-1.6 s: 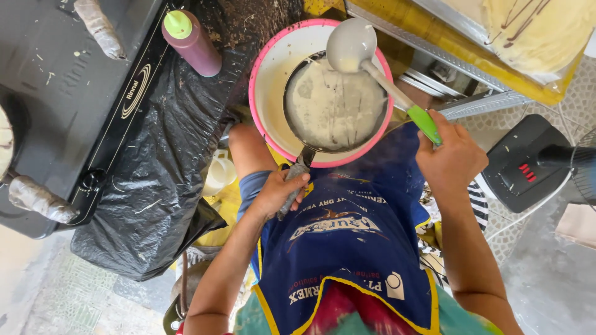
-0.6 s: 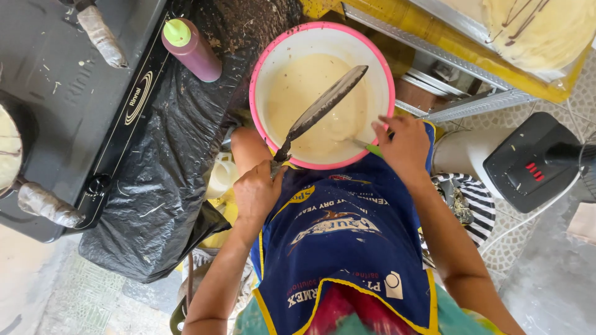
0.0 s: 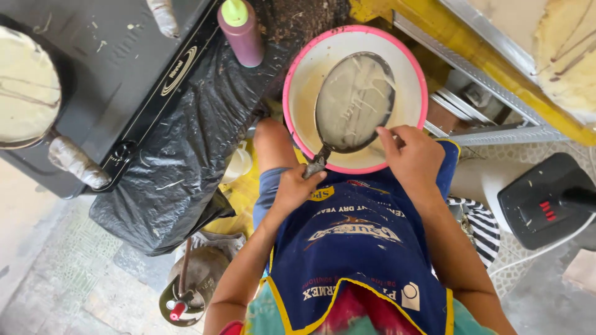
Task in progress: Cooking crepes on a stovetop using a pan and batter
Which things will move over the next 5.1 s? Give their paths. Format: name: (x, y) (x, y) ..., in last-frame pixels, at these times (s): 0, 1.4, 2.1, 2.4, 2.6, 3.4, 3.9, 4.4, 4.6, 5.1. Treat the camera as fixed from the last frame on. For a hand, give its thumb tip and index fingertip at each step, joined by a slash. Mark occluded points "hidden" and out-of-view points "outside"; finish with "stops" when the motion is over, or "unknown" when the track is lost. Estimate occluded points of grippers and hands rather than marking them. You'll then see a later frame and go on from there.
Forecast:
black crepe pan with wrapped handle: (355, 103) outside hidden hidden hidden (37, 112) stops
black crepe pan with wrapped handle: (22, 87) outside outside (589, 55) (593, 52) (124, 131) (259, 110) (366, 117) (361, 111) (99, 107)
chocolate squeeze bottle with green cap: (241, 33) (241, 33) (241, 33) (241, 33) (241, 33) (241, 33) (336, 49) (428, 168) (437, 149) (248, 64)
left hand: (324, 174)/(313, 182) (59, 153)/(88, 157) unknown
right hand: (377, 131)/(389, 136) (324, 119)/(294, 109) (557, 135)/outside (559, 139)/(595, 116) (566, 138)/outside (264, 74)/(293, 28) (315, 41)/(330, 7) (393, 178)/(412, 144) (400, 153)/(428, 123) (235, 89)/(255, 42)

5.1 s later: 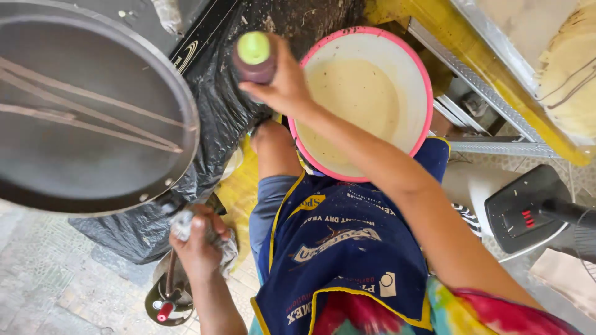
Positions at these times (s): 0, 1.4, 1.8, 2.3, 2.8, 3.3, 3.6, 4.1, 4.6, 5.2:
black crepe pan with wrapped handle: (86, 107) (350, 93) (326, 70) (331, 44) (385, 115) (390, 107) (407, 114) (373, 107) (356, 93) (382, 121)
ladle with green handle: hidden (422, 138) (425, 95) (420, 100) (430, 113) (458, 125) (446, 115) (427, 118) (431, 128) (385, 161)
chocolate squeeze bottle with green cap: (255, 61) (223, 65) stops
left hand: (203, 217)/(210, 215) (323, 155)/(311, 160) (305, 132)/(305, 145) (327, 138)/(332, 144) (352, 149)/(342, 162) (346, 171)/(336, 180) (356, 176)/(345, 187) (336, 166)/(326, 175) (325, 162)/(310, 171) (322, 167)/(308, 154)
right hand: (239, 87)/(264, 37) (471, 173)/(472, 153) (470, 144)/(473, 121) (469, 154)/(470, 133) (456, 163)/(468, 142) (480, 181)/(495, 163) (462, 167)/(479, 149) (442, 166)/(456, 149) (449, 173)/(459, 160) (406, 174)/(396, 170)

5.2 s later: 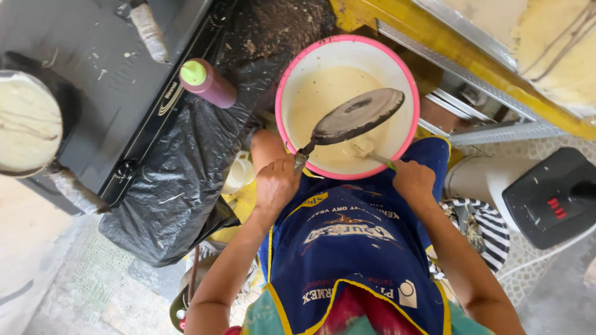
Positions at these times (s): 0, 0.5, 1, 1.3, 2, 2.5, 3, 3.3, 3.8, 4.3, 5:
black crepe pan with wrapped handle: (358, 116) (344, 89) (309, 43) outside outside stops
black crepe pan with wrapped handle: (146, 28) (146, 28) outside outside outside outside outside (218, 18) (73, 162) (343, 115) (344, 105)
ladle with green handle: (378, 158) (395, 167) stops
chocolate squeeze bottle with green cap: (209, 84) (209, 84) (209, 84) (209, 84) (209, 84) (209, 84) (209, 84) (209, 83) (210, 83) (407, 122) (430, 119)
left hand: (305, 165)/(291, 154) (308, 160)/(296, 148) (298, 119)/(299, 133) outside/(224, 4) (236, 28)/(271, 21) (316, 120)/(334, 131) (402, 113)/(400, 93) (339, 132)/(327, 116) (177, 229)/(187, 226) (323, 182)/(318, 194) (324, 180)/(315, 194)
right hand: (400, 169)/(391, 166) (291, 129)/(297, 134) (130, 21)/(137, 23) outside outside outside outside (322, 110)/(296, 128) (195, 103)/(208, 58) (376, 141)/(397, 95) (394, 122)/(428, 91)

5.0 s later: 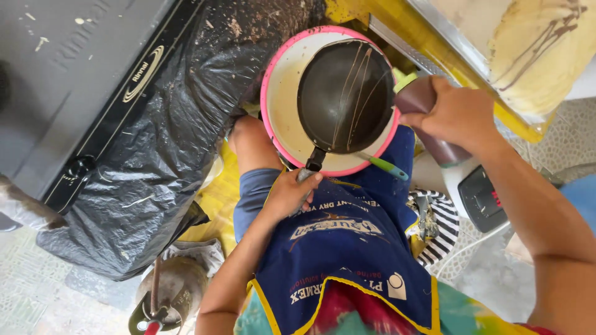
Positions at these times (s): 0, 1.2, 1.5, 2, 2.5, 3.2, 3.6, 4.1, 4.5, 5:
black crepe pan with wrapped handle: (346, 97) (306, 97) (325, 89) (331, 74) (310, 68) (361, 109) (378, 105) (385, 102) (387, 90) (330, 80)
ladle with green handle: (382, 165) (375, 142) (414, 129) (390, 103) (397, 73) (406, 108) (439, 104) (428, 97) (389, 126) (394, 131)
chocolate squeeze bottle with green cap: (430, 117) (203, 55) stops
left hand: (320, 174)/(310, 189) (288, 170)/(276, 179) (284, 151)/(263, 154) (301, 128)/(296, 143) (296, 144)/(304, 158) (337, 149)/(326, 165) (340, 172)/(331, 179) (352, 182)/(347, 189) (350, 171)/(343, 180) (306, 158)/(284, 164)
right hand: (400, 119)/(430, 89) (398, 148)/(399, 152) (448, 145)/(454, 142) (439, 138)/(433, 119) (446, 116)/(442, 96) (437, 153)/(441, 131) (456, 155)/(466, 132) (456, 149)/(462, 124) (426, 164)/(432, 144) (414, 159)/(415, 145)

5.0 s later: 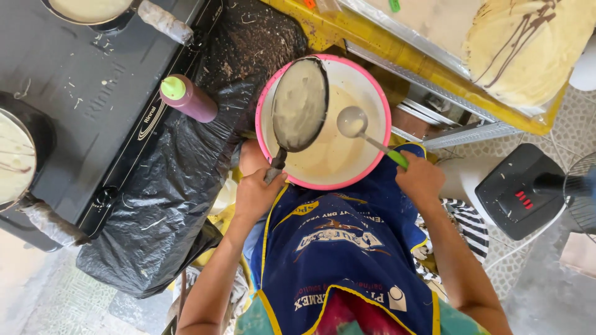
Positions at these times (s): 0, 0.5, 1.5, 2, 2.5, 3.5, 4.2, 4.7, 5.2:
black crepe pan with wrapped handle: (13, 158) (13, 158) (13, 158) (13, 158) (13, 158) outside (414, 9) outside outside
black crepe pan with wrapped handle: (300, 104) (320, 108) (349, 104) (314, 89) (304, 87) (39, 121) outside stops
ladle with green handle: (374, 142) (364, 116) (348, 120) (380, 134) (357, 167) hidden (370, 173) stops
left hand: (286, 175)/(269, 184) (304, 171)/(300, 181) (326, 174)/(326, 185) (290, 170)/(278, 171) (291, 169)/(281, 169) (104, 178)/(123, 187) (13, 201)/(11, 190) unknown
right hand: (399, 167)/(401, 154) (405, 159)/(407, 133) (389, 170)/(386, 150) (405, 165)/(409, 151) (378, 178)/(372, 171) outside (459, 116)/(427, 103) (539, 46)/(580, 9) (564, 11)/outside

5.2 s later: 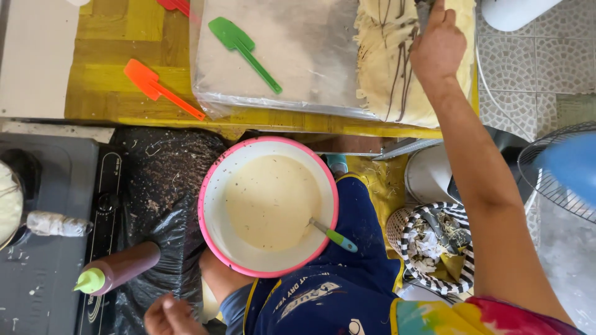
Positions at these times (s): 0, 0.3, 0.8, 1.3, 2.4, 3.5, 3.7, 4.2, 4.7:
black crepe pan with wrapped handle: (424, 7) (163, 129) outside (210, 270) outside (236, 230) (230, 228) (205, 229) (209, 204)
ladle with green handle: (331, 234) (331, 234) (331, 234) (331, 234) (331, 234) (330, 216) (313, 224) (271, 214) (267, 229)
chocolate squeeze bottle with green cap: (119, 267) (119, 267) (119, 270) (264, 277) (146, 255) (124, 274) stops
left hand: (179, 295)/(176, 286) (257, 278)/(221, 243) outside outside outside (229, 304)/(217, 315) (225, 295)/(222, 312) (213, 291)/(228, 300) (244, 273)/(260, 277)
right hand: (422, 41)/(437, 0) (282, 185)/(259, 216) (119, 303)/(107, 248) (240, 314)/(238, 259) (138, 283)/(134, 235) (366, 229)/(370, 216) (364, 244)/(351, 219) (337, 239)/(313, 228) (335, 259)/(310, 251)

